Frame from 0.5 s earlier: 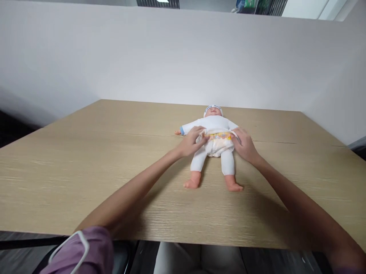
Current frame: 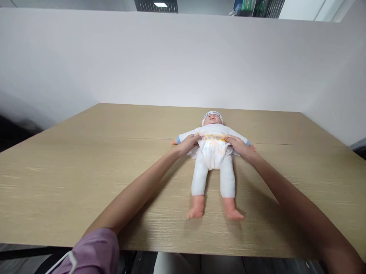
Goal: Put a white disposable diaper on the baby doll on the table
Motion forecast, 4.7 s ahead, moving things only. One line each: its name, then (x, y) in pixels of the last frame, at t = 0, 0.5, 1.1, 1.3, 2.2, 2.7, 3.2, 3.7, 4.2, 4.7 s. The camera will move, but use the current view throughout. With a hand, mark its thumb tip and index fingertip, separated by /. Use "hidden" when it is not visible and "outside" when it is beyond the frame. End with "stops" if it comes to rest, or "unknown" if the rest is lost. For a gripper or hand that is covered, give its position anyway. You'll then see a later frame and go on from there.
white disposable diaper: (214, 151) (215, 154) (217, 159) (217, 161) (216, 156) (213, 158) (216, 161) (215, 158) stops
left hand: (205, 137)/(202, 141) (201, 136)/(203, 134) (235, 153)/(232, 142) (235, 154)/(231, 141) (206, 141)/(208, 134) (191, 157)/(185, 158) (209, 140)/(203, 148) (206, 141)/(202, 145) (214, 178)/(205, 180) (213, 172)/(206, 176)

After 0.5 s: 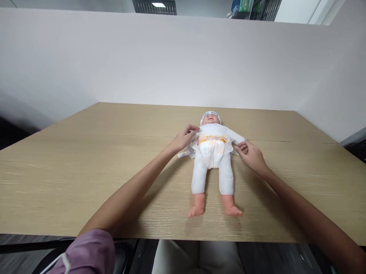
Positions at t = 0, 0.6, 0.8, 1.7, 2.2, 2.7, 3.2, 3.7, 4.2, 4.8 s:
left hand: (198, 133)/(200, 131) (230, 149)/(228, 139) (230, 150)/(227, 138) (203, 137)/(205, 131) (188, 154)/(183, 155) (206, 136)/(200, 144) (203, 138)/(199, 141) (210, 172)/(202, 175) (209, 167)/(203, 170) (208, 166)/(203, 169)
right hand: (235, 147)/(238, 148) (235, 152)/(243, 157) (237, 142)/(242, 149) (225, 154)/(221, 139) (200, 143)/(207, 140) (202, 144)/(208, 142) (206, 137)/(211, 139) (220, 175)/(222, 175) (217, 168)/(218, 171) (216, 171)/(217, 169)

